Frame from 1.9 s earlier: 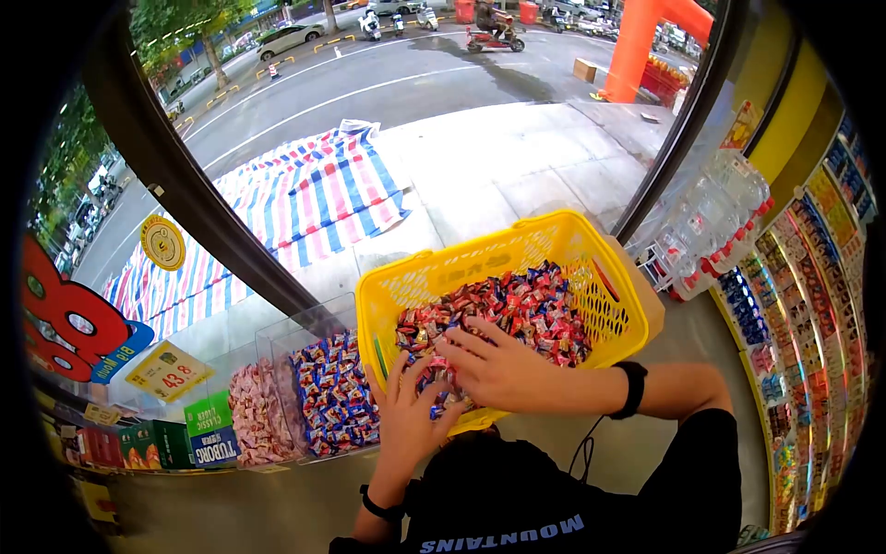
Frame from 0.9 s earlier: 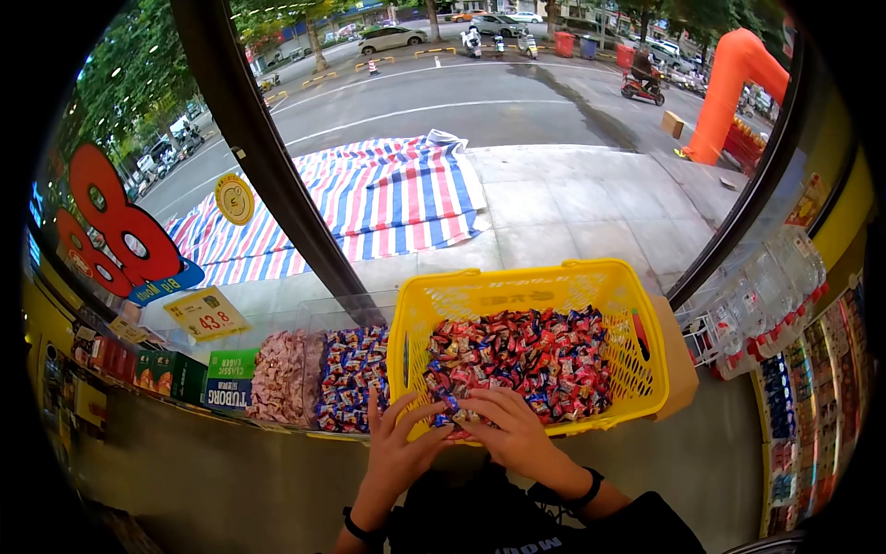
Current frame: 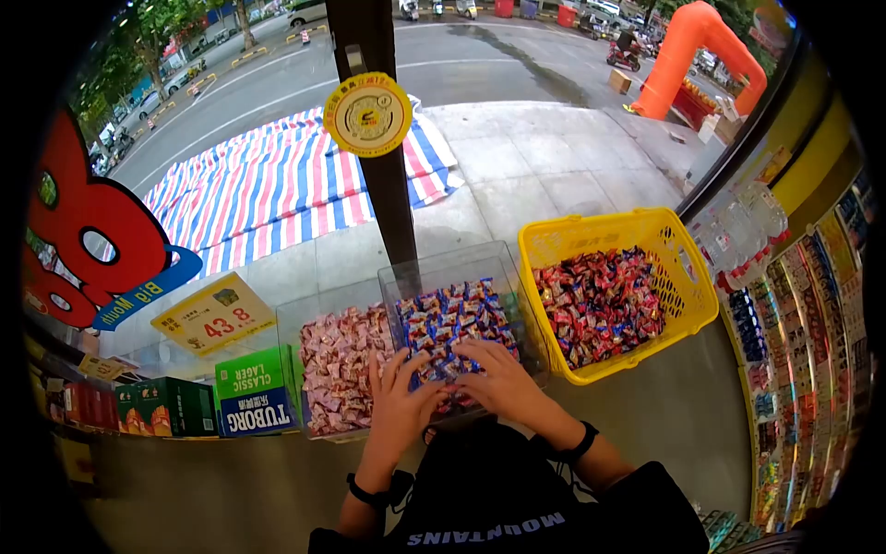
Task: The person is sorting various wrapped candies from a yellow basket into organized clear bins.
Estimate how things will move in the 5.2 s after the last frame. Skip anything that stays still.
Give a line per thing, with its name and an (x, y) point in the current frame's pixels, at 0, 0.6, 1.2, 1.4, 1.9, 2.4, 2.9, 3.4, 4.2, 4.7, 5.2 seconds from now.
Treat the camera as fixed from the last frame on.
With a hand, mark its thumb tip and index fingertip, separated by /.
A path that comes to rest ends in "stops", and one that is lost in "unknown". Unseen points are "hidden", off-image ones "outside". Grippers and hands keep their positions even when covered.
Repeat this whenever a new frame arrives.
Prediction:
blue and red wrapped candy: hidden hidden hidden hidden hidden hidden hidden hidden (631, 351) (616, 372) (560, 364)
left hand: (438, 395)/(435, 384) (419, 384)/(412, 356) (442, 387)/(436, 356) (478, 389)/(478, 355) (606, 361)/(607, 326) (606, 340)/(607, 311) (609, 340)/(606, 314) (608, 339)/(604, 313) (622, 363)/(624, 347) (609, 385)/(606, 370) (555, 374)/(558, 357)
right hand: (465, 390)/(462, 380) (434, 396)/(436, 390) (479, 392)/(470, 374) (519, 394)/(514, 375) (624, 365)/(630, 338) (647, 348)/(649, 324) (598, 305)/(586, 293) (591, 300)/(589, 296) (640, 350)/(641, 341) (628, 371)/(626, 364) (577, 367)/(571, 359)

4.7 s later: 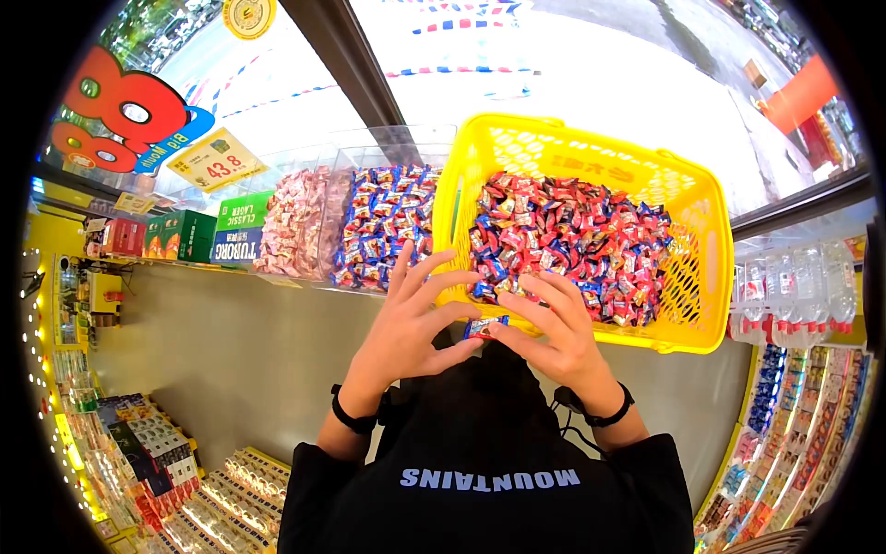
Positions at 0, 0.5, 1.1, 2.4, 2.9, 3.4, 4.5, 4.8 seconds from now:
blue and red wrapped candy: (486, 328) (422, 279) hidden hidden hidden hidden hidden hidden
blue and red wrapped candy: hidden hidden hidden hidden hidden (430, 267) (401, 294) (409, 292)
left hand: (474, 339)/(473, 317) (417, 289)/(422, 269) (395, 229)/(397, 214) (408, 265)/(407, 217) (389, 266)/(387, 232) (413, 279)/(412, 245) (387, 296)/(386, 283) (396, 296)/(394, 283)
right hand: (506, 337)/(499, 325) (442, 293)/(430, 278) (459, 280)/(448, 257) (507, 240)/(504, 220) (492, 242)/(490, 229) (441, 281)/(439, 267) (415, 306)/(419, 293) (419, 304)/(422, 293)

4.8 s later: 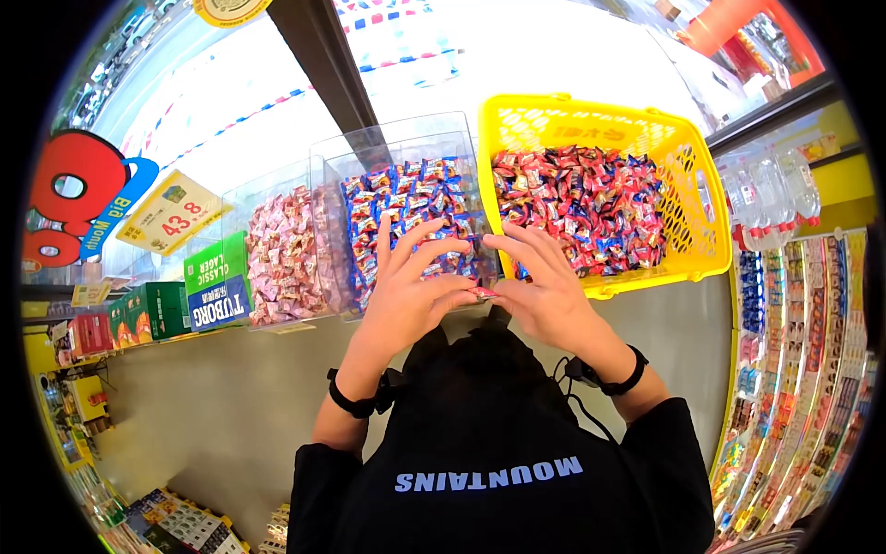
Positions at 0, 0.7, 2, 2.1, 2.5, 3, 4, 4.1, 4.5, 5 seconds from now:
blue and red wrapped candy: hidden hidden hidden hidden (649, 221) (604, 247) (375, 259) (364, 242) (374, 216) hidden
left hand: (468, 300)/(464, 288) (433, 207)/(429, 197) (605, 228)/(618, 218) (605, 222)/(618, 211) (643, 222)/(640, 207) (609, 257)/(596, 239) (373, 263)/(360, 258) (350, 247)/(343, 239) (322, 233)/(332, 206) (316, 238)/(331, 209)
right hand: (497, 301)/(500, 289) (551, 276)/(549, 252) (678, 241)/(687, 223) (676, 242)/(684, 224) (673, 241)/(685, 219) (609, 254)/(617, 236) (396, 269)/(388, 249) (385, 257)/(379, 238) (387, 224)/(383, 208) (388, 240)/(374, 213)

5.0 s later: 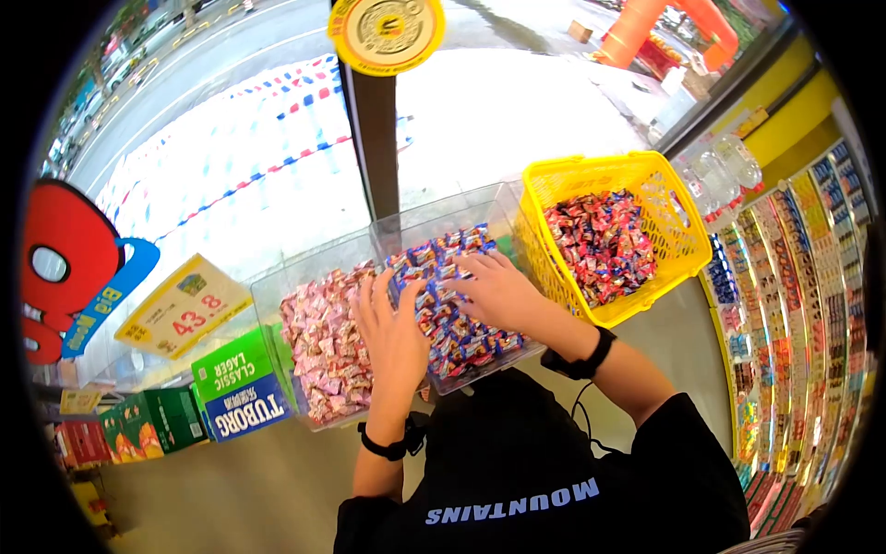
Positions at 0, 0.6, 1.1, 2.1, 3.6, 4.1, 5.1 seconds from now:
blue and red wrapped candy: hidden hidden hidden hidden (638, 294) (502, 310) hidden
left hand: (401, 317)/(418, 286) (433, 302)/(427, 274) (599, 281)/(597, 250) (610, 272)/(611, 253) (634, 307)/(630, 295) (501, 320)/(492, 308) (628, 286)/(628, 251)
right hand: (463, 308)/(446, 285) (562, 321)/(553, 292) (641, 284)/(642, 260) (608, 254)/(596, 248) (652, 291)/(650, 286) (594, 286)/(595, 276) (671, 265)/(673, 246)

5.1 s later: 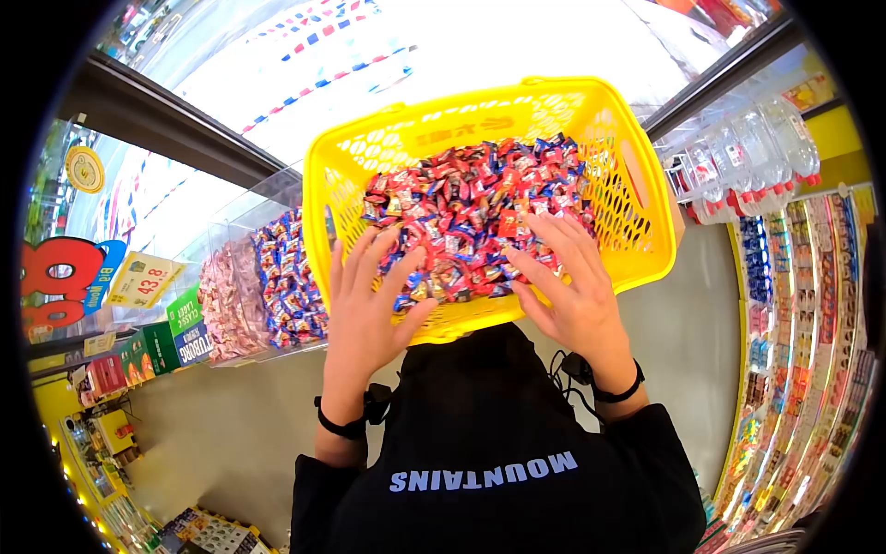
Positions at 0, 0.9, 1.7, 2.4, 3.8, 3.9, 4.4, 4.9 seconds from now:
blue and red wrapped candy: hidden hidden hidden (427, 310) (322, 333) (289, 349) (255, 339) (269, 298)
left hand: (424, 303)/(417, 253) (397, 282)/(383, 240) (399, 286)/(384, 251) (419, 319)/(406, 304) (318, 344)/(308, 329) (288, 353)/(278, 340) (255, 344)/(246, 336) (253, 320)/(238, 300)
right hand: (523, 282)/(516, 253) (477, 255)/(458, 235) (450, 254)/(434, 237) (445, 323)/(433, 299) (332, 343)/(321, 331) (294, 355)/(284, 344) (265, 344)/(247, 333) (273, 303)/(267, 293)

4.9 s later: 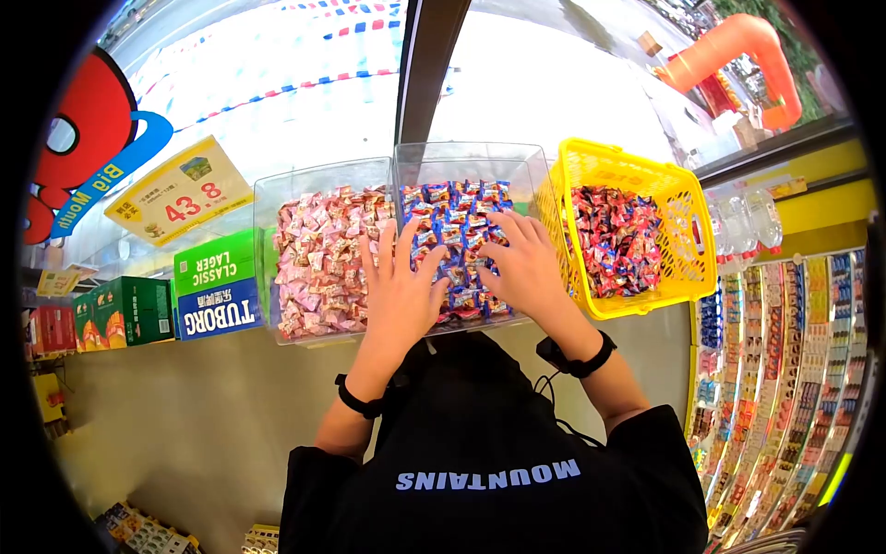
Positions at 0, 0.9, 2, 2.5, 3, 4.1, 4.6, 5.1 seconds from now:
left hand: (442, 281)/(441, 253) (525, 288)/(529, 254) (635, 279)/(642, 244) (622, 271)/(631, 238) (615, 270)/(631, 235) (614, 268)/(623, 244) (664, 298)/(663, 285) (658, 300)/(658, 293)
right hand: (484, 267)/(484, 254) (567, 309)/(570, 290) (664, 300)/(671, 280) (646, 265)/(641, 244) (565, 244)/(548, 227) (651, 270)/(650, 258) (681, 291)/(682, 283) (670, 298)/(669, 287)

